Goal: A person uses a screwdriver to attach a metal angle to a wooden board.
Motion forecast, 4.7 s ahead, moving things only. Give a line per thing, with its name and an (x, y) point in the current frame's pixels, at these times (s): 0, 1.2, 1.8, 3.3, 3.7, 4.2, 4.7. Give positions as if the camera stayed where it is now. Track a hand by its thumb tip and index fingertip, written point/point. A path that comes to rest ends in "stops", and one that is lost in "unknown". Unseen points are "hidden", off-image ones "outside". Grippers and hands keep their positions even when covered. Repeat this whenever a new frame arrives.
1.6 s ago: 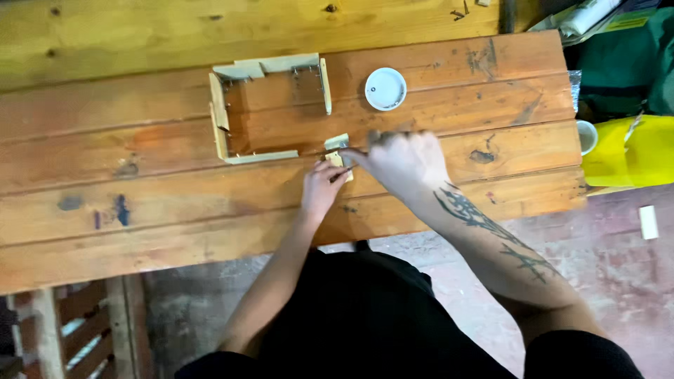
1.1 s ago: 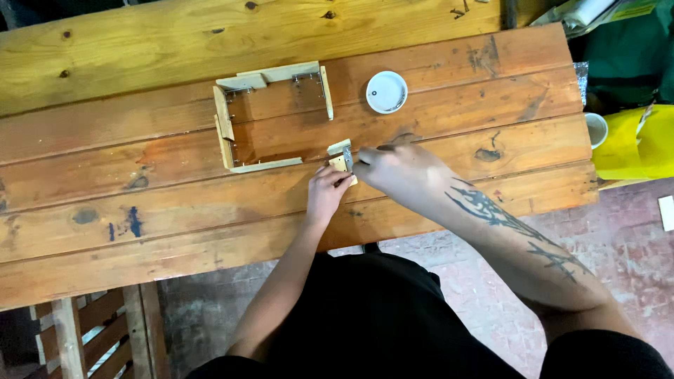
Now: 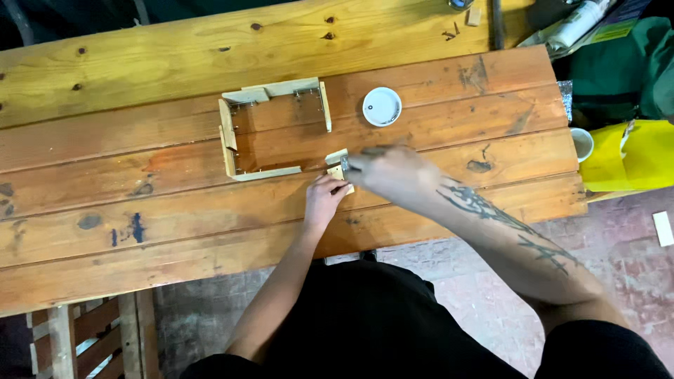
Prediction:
screwdriver with black and green handle: (357, 164) hidden (398, 162) stops
right hand: (367, 181)/(357, 175) (353, 177)/(362, 180) (414, 171)/(420, 163) (384, 110)/(383, 111) (384, 114)/(383, 112) (359, 172)/(359, 162) (352, 169)/(351, 166)

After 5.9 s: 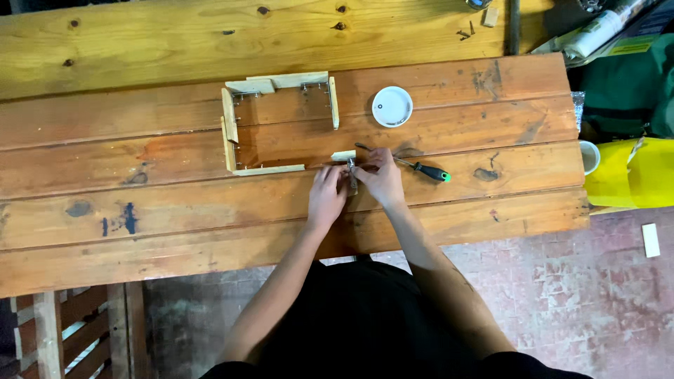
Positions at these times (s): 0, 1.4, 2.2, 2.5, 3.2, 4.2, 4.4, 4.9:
screwdriver with black and green handle: (406, 163) (402, 159) (379, 160) (371, 161) (369, 167) (366, 157) hidden hidden
left hand: (345, 182)/(348, 172) (354, 175)/(351, 171) stops
right hand: (354, 170)/(371, 156) (411, 161)/(421, 148) (375, 154)/(390, 143) (373, 164)/(369, 144) (377, 173)/(376, 162) (369, 170)/(370, 174) (362, 164)/(380, 162) (355, 164)/(385, 166)

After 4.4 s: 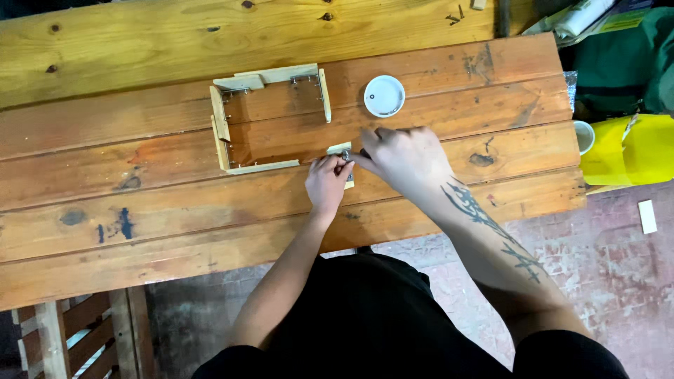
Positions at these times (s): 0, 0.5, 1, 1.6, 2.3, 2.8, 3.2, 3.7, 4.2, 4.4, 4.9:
screwdriver with black and green handle: hidden hidden hidden hidden (352, 156) (363, 155) (362, 157) (362, 157) (424, 166) (415, 165) (419, 169)
left hand: (353, 165)/(344, 167) (351, 165)/(343, 166) (351, 164)/(342, 167) (352, 164)/(342, 168) (351, 164)/(341, 167) (352, 164)/(342, 167) (353, 163)/(343, 166) (353, 163)/(342, 166) (363, 173)/(355, 168) (365, 176)/(355, 168) (356, 175)/(352, 176)
right hand: (358, 155)/(376, 152) (351, 155)/(381, 155) (349, 149)/(378, 145) (353, 151)/(386, 145) (377, 160)/(373, 156) (381, 155)/(380, 151) (375, 149)/(399, 144) (362, 146)/(386, 140) (441, 181)/(449, 166) (419, 182)/(433, 162) (365, 200)/(362, 174)

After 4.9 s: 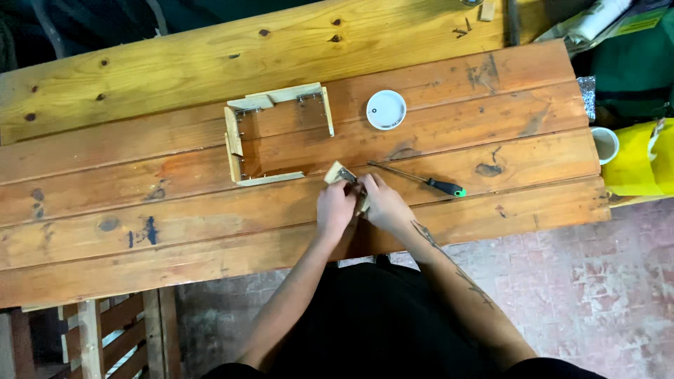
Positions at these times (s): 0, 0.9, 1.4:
small wooden corner piece with metal angle: (347, 183) (343, 169) (343, 171)
left hand: (358, 188)/(355, 188) (322, 195)/(333, 180) (311, 193)/(312, 175)
right hand: (367, 212)/(363, 187) (340, 164)/(349, 154) (343, 189)/(341, 171)

